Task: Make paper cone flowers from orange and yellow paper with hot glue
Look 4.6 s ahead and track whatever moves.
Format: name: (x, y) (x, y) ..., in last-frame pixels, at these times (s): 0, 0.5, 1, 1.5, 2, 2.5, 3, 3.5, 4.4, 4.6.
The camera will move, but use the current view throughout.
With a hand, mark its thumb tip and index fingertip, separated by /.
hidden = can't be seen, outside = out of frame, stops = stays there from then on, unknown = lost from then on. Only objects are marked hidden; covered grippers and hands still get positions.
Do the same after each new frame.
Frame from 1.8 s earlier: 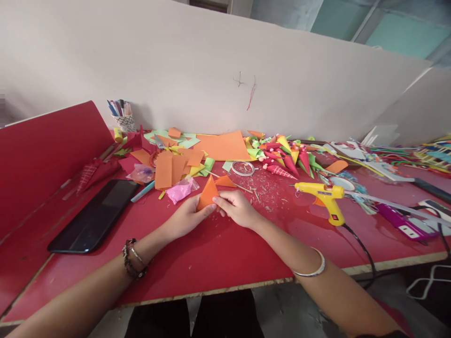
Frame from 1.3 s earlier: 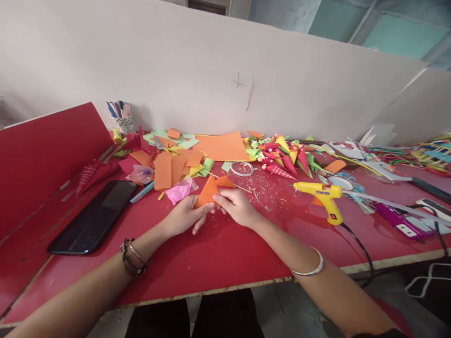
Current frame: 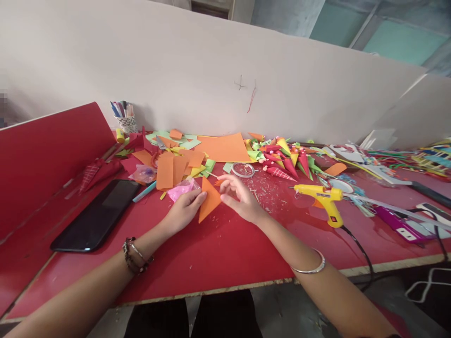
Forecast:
left hand: (209, 194)/(204, 207) (205, 191)/(199, 208) (213, 200)/(205, 213) (213, 201)/(207, 212) (205, 191)/(199, 209) (210, 200)/(218, 209) (214, 203)/(211, 213) (214, 203)/(210, 216) stops
right hand: (221, 196)/(218, 184) (216, 203)/(214, 200) (217, 199)/(223, 197) (218, 195)/(220, 203) (218, 203)/(211, 196) (219, 194)/(221, 196) (217, 198)/(219, 198) (216, 200)/(219, 208) stops

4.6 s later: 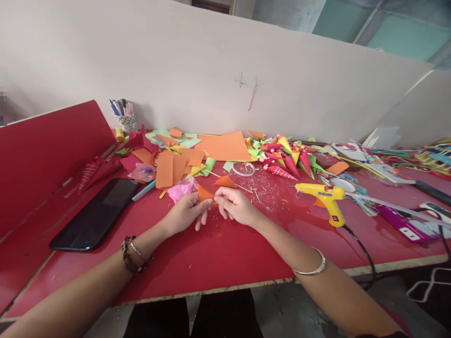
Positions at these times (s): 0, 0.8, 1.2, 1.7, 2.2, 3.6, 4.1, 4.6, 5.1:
folded orange paper triangle: (204, 193) (209, 208) (213, 217) (213, 217) (213, 217) (219, 217) stops
thin wooden stick: (235, 185) (235, 185) (235, 185) (239, 169) (213, 224) hidden hidden hidden hidden
left hand: (215, 201)/(207, 216) (208, 197)/(209, 201) (210, 206)/(212, 209) (209, 210)/(213, 212) (208, 206)/(213, 201) (217, 219)/(209, 223) (216, 217)/(213, 223) (213, 220)/(211, 221) (213, 218)/(210, 220)
right hand: (216, 198)/(216, 205) (214, 201)/(222, 214) (240, 186)/(238, 179) (253, 177)/(249, 178) (244, 213)/(239, 217) (220, 219)/(225, 225) (222, 215)/(222, 219) stops

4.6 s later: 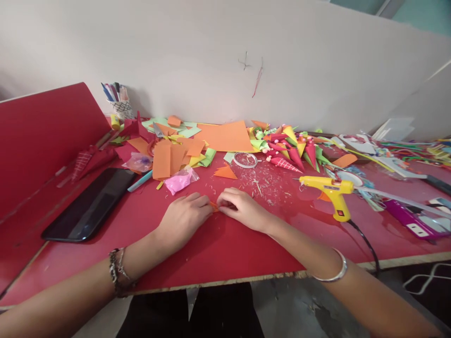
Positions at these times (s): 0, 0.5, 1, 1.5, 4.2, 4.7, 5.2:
folded orange paper triangle: (214, 207) (215, 208) (216, 206) (217, 205) (225, 199) (226, 197) (225, 194)
left hand: (211, 213)/(209, 214) (211, 211)/(208, 212) (205, 209)/(205, 213) (202, 204)/(199, 210) unknown
right hand: (220, 208)/(220, 210) (219, 208)/(222, 212) (219, 208)/(220, 209) (219, 204)/(224, 206) (222, 199)/(221, 212) (225, 195)/(230, 208) (224, 196)/(224, 201)

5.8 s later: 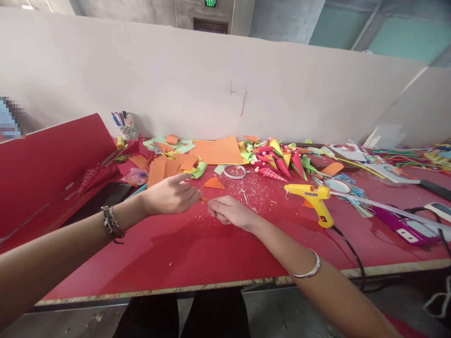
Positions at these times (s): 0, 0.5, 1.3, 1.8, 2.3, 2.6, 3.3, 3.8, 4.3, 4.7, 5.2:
folded orange paper triangle: (204, 199) (203, 202) (200, 203) (190, 194) stops
folded orange paper triangle: (214, 183) (214, 183) (214, 183) (214, 183) (214, 183) (214, 183) (200, 172) (210, 190) (207, 194) (203, 191) (205, 184)
thin wooden stick: hidden hidden (200, 207) (206, 200) (218, 167) (226, 162) (211, 179) (195, 195) (197, 195) (197, 193) (197, 190)
left hand: (198, 194)/(192, 196) (198, 198)/(193, 201) (193, 215)/(198, 195) (193, 206)/(199, 188) (198, 171)/(200, 171) (215, 188)/(220, 175) (202, 176)/(204, 175) (202, 190)/(205, 187) (199, 194)/(205, 193) (199, 192)/(205, 190) (204, 187)/(201, 205)
right hand: (208, 201)/(214, 217) (208, 203)/(214, 219) (213, 208)/(207, 200) (223, 200)/(214, 200) (230, 183)/(226, 189) (234, 179)/(231, 185) (226, 185)/(218, 186) (217, 195)/(210, 189) (215, 195)/(212, 206) (214, 197)/(215, 210) (217, 193)/(212, 200)

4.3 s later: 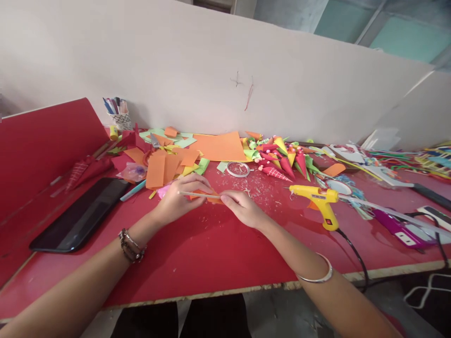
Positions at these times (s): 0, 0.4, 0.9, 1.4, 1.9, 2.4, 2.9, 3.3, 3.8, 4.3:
folded orange paper triangle: (213, 195) (209, 191) (211, 184) (216, 229) (207, 195) (211, 184) (209, 179) (212, 183) (211, 186) (206, 196)
thin wooden stick: (202, 195) (202, 193) (202, 190) (212, 240) (231, 165) (199, 187) (200, 188) (205, 192) (209, 195) (195, 212)
left hand: (204, 195)/(211, 194) (204, 192)/(210, 190) (209, 187)/(206, 206) (223, 225)/(216, 237) (209, 187)/(201, 203) (210, 190)/(210, 192) (205, 184)/(203, 191) (205, 187)/(206, 193) (204, 187)/(209, 192) (207, 194)/(210, 208)
right hand: (222, 196)/(217, 207) (221, 198)/(220, 211) (223, 194)/(217, 200) (220, 205)/(206, 207) (237, 185)/(226, 177) (226, 195)/(218, 189) (222, 198)/(218, 186) (222, 197)/(220, 183) (227, 195)/(222, 188) (223, 202)/(221, 204)

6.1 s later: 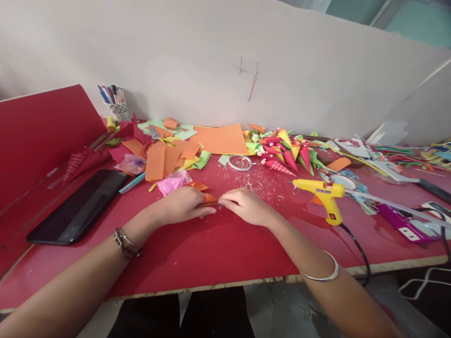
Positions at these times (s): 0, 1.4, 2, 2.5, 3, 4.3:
folded orange paper triangle: (210, 199) (218, 213) (211, 204) (220, 210) (216, 208) (220, 200)
left hand: (215, 208)/(204, 219) (217, 210)/(212, 213) (215, 204)/(205, 225) (215, 213)/(208, 217) (215, 208)/(206, 225) (207, 196)/(202, 201)
right hand: (220, 202)/(221, 209) (223, 211)/(235, 223) (219, 206)/(224, 211) (221, 211)/(224, 223) (217, 210)/(226, 212) (221, 207)/(227, 209)

